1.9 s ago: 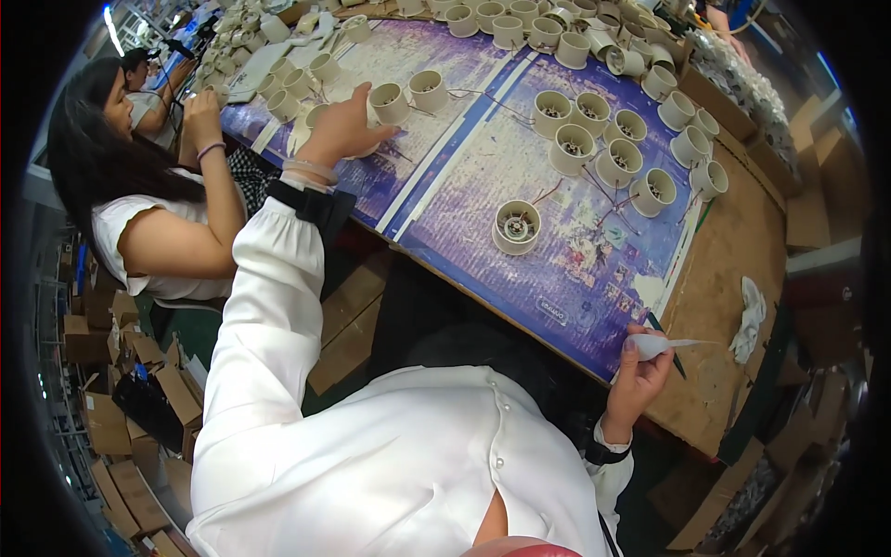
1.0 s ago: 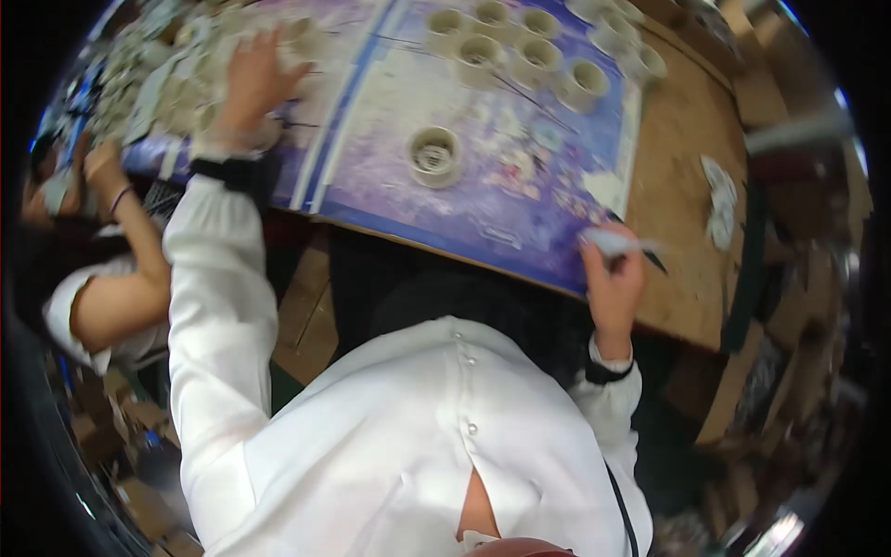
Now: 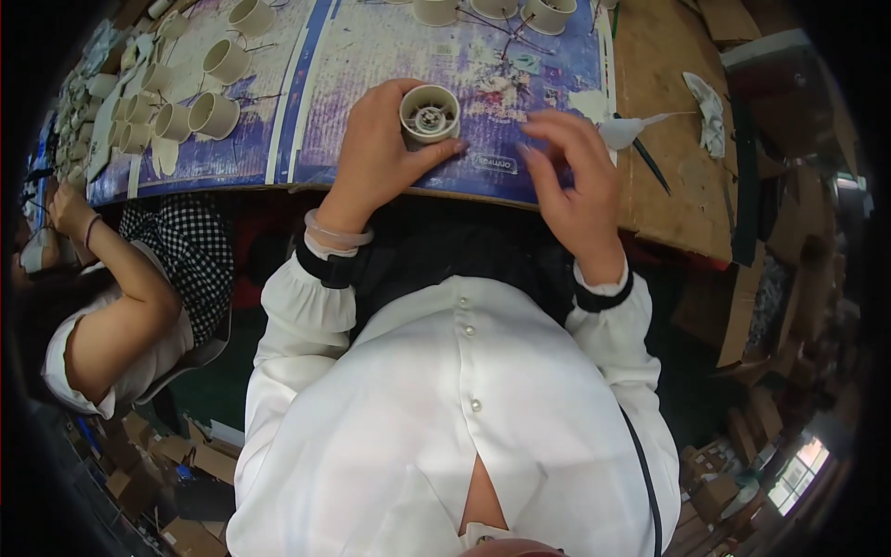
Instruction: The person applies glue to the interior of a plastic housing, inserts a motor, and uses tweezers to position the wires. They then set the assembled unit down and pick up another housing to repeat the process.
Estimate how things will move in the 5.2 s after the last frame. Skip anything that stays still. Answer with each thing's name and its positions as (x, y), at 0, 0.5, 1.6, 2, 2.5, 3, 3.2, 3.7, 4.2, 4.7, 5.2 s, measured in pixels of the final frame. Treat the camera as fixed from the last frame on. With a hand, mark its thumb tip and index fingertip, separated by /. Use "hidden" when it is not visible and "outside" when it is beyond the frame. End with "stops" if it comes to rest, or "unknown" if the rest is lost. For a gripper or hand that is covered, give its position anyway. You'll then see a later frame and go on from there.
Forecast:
cream plastic housing with motor and wires: (429, 116) (389, 91) (418, 113) (411, 119) (427, 138) (436, 157) (434, 154) (410, 129) (419, 133) (427, 153) (403, 123)
left hand: (453, 151)/(425, 76) (341, 74)/(405, 68) (382, 88)/(444, 92) (390, 120)/(419, 91) (445, 184)/(428, 93) (451, 205)/(446, 115) (450, 205)/(444, 113) (421, 147)/(422, 92) (444, 177)/(426, 90) (449, 207)/(433, 104) (431, 156)/(408, 82)
right hand: (532, 148)/(533, 125) (482, 135)/(486, 125) (459, 66)/(454, 68) (479, 94)/(469, 87) (508, 148)/(512, 121) (485, 146)/(485, 136) (478, 150)/(480, 141) (472, 148)/(473, 143) (473, 155)/(474, 139) (462, 161)/(465, 147) (459, 144)/(462, 127)

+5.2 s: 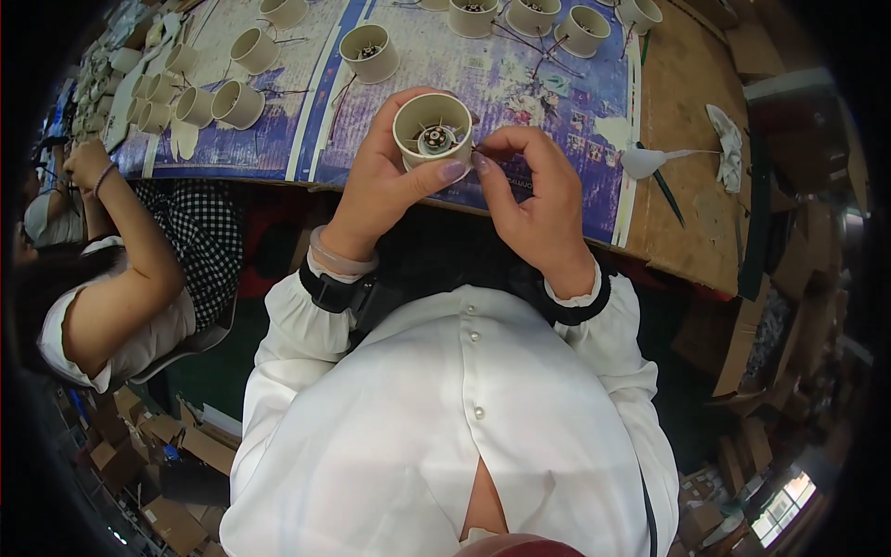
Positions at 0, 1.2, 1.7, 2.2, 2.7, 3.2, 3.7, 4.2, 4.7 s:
cream plastic housing with motor and wires: (433, 135) (407, 113) (412, 122) (414, 133) (439, 154) (446, 135) (464, 147) stops
dark green tweezers: (667, 194) (667, 194) (667, 194) (667, 194) (661, 181) (702, 230) (577, 139) (517, 110) (517, 108)
left hand: (457, 170)/(440, 93) (411, 105)/(419, 65) (433, 128)/(419, 72) (438, 146)/(427, 89) (467, 172)/(446, 122) (470, 156)/(450, 106) (473, 167)/(464, 113) stops
right hand: (485, 161)/(490, 145) (473, 181)/(476, 148) (468, 178)/(492, 139) (468, 187)/(471, 179) (674, 197)/(675, 186) (689, 249)/(691, 235) (548, 143)/(556, 125) (493, 126)/(501, 107) (489, 121)/(500, 107)

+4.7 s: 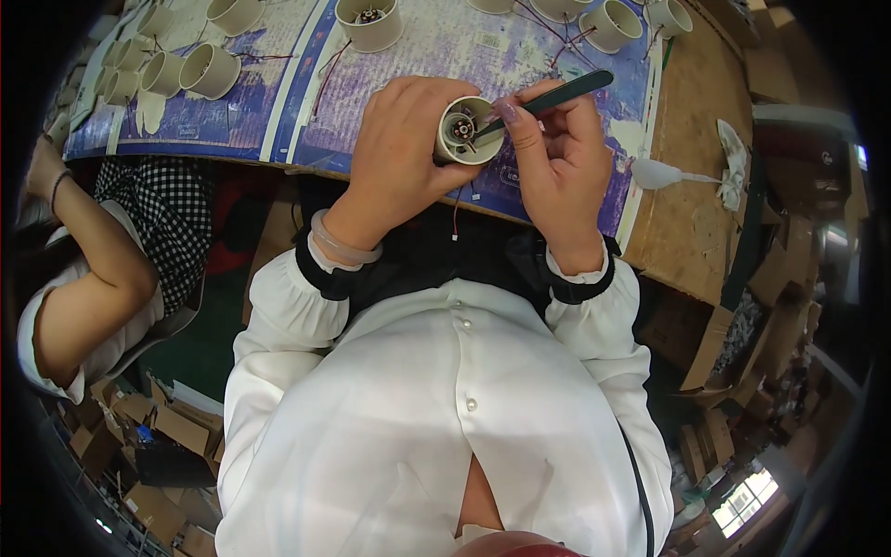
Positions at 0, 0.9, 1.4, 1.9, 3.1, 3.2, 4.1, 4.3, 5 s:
cream plastic housing with motor and wires: (468, 131) (464, 127) (460, 122) hidden (457, 115) (456, 113) (472, 116) (459, 119) (485, 139)
dark green tweezers: (543, 103) (545, 114) (547, 127) (549, 114) (545, 108) (544, 105) (536, 113) (521, 116) (576, 133)
left hand: (473, 155)/(475, 95) (472, 149)/(467, 96) (470, 141)/(457, 93) unknown
right hand: (506, 111)/(519, 97) (509, 112)/(525, 103) (507, 122)/(524, 111) (506, 116)/(523, 104) (500, 117)/(516, 104) (500, 116)/(516, 104) (503, 110)/(512, 101) (495, 120)/(506, 115) (540, 130)/(559, 120)

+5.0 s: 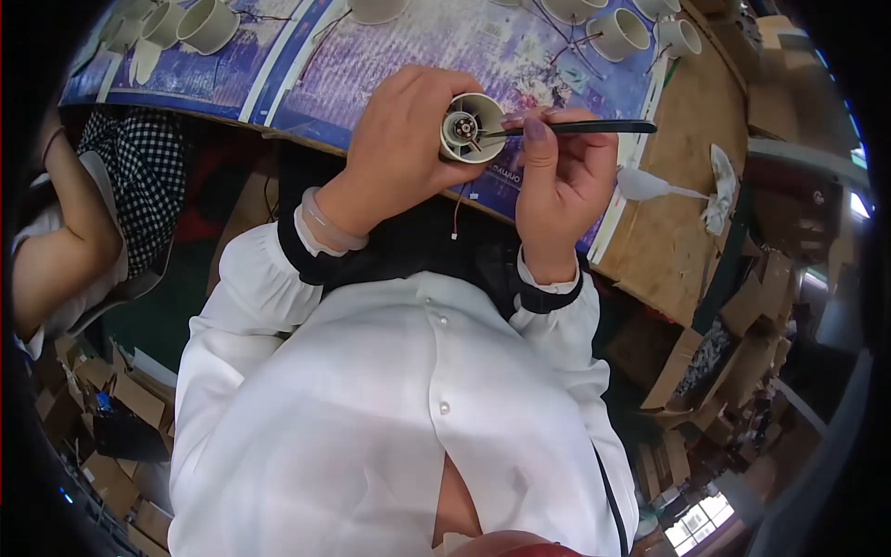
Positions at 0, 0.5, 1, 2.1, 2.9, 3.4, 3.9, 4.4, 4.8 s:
dark green tweezers: (568, 128) (559, 133) (567, 130) (551, 118) (555, 128) (546, 136) (556, 140) (546, 140) (554, 133)
right hand: (531, 124)/(551, 116) (518, 132)/(536, 123) (524, 128)/(537, 122) (509, 119)/(527, 112) (510, 128)/(525, 124) (504, 133)/(519, 129) (511, 137)/(526, 132) (508, 135)/(524, 130) (514, 128)/(528, 127)

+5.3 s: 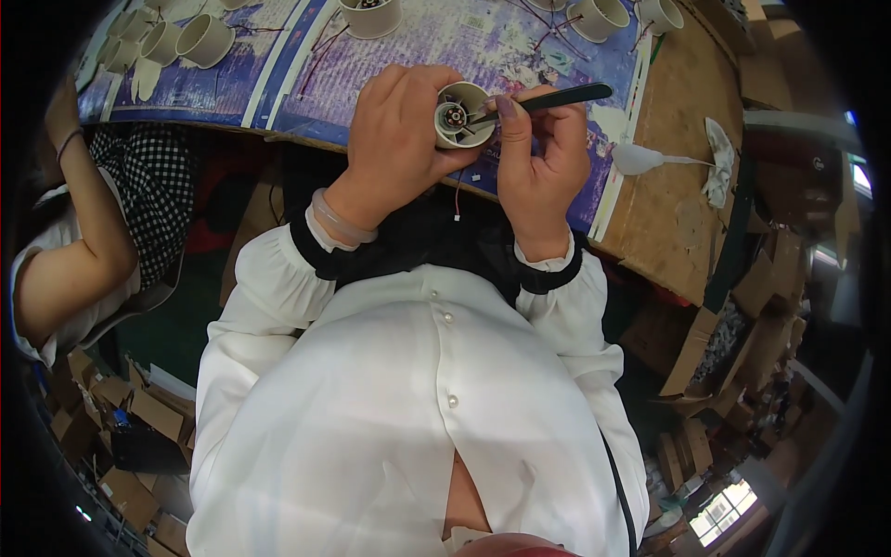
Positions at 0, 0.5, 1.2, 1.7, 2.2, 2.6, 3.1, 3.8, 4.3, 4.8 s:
cream plastic housing with motor and wires: (464, 116) (464, 116) (464, 116) (454, 115) (380, 119) (437, 80) (397, 72) (343, 106) (320, 88) (288, 102)
cream plastic housing with motor and wires: (370, 14) (370, 14) (370, 14) (370, 14) (370, 14) (370, 14) (370, 14) (363, 3) (484, 52) hidden
dark green tweezers: (540, 103) (538, 108) (545, 111) (534, 106) (610, 229) (652, 229) (662, 241) outside (519, 36) outside
right hand: (501, 106)/(515, 103) (502, 108)/(516, 102) (505, 110)/(518, 106) (497, 110)/(505, 105) (584, 202)/(592, 198) (635, 221)/(644, 214) (637, 226)/(647, 222) (387, 17)/outside (535, 46)/(524, 29) outside

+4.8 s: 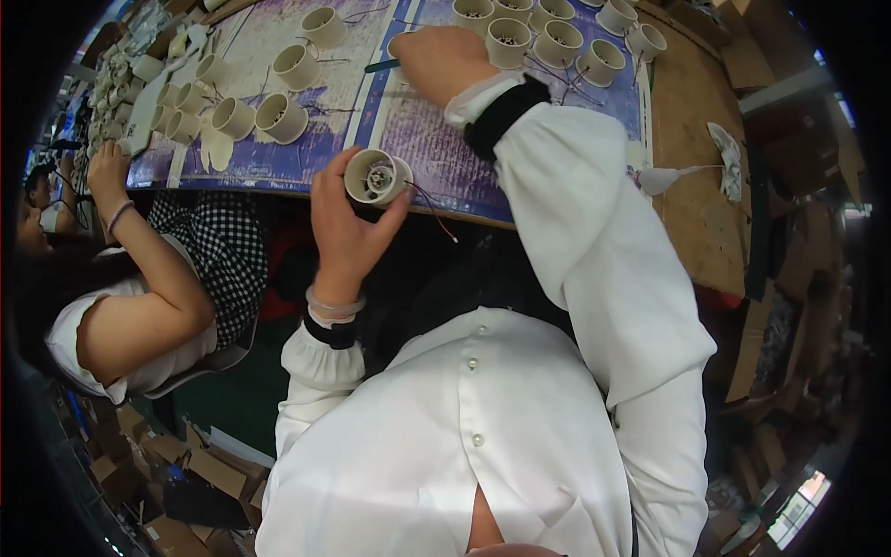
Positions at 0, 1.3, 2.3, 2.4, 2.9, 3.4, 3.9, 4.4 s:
cream plastic housing with motor and wires: (376, 178) (394, 141) (394, 141) (394, 141) (394, 141) (426, 144) (415, 148) (409, 153)
cream plastic housing with motor and wires: (414, 58) hidden (463, 95) stops
dark green tweezers: (388, 64) (649, 139) (575, 173) (585, 148) (584, 154) (582, 160) stops
left hand: (402, 193)/(356, 151) (541, 200)/(514, 118) (512, 201)/(504, 146) (510, 190)/(498, 135) (449, 180)/(410, 134) (428, 153)/(409, 113) (449, 185)/(391, 108) (420, 180)/(389, 116)
right hand: (414, 66)/(410, 53) (608, 151)/(587, 122) (583, 190)/(586, 174) (590, 173)/(593, 158) (492, 119)/(482, 80) (476, 100)/(457, 66) (690, 225)/(702, 215) (640, 199)/(669, 171)

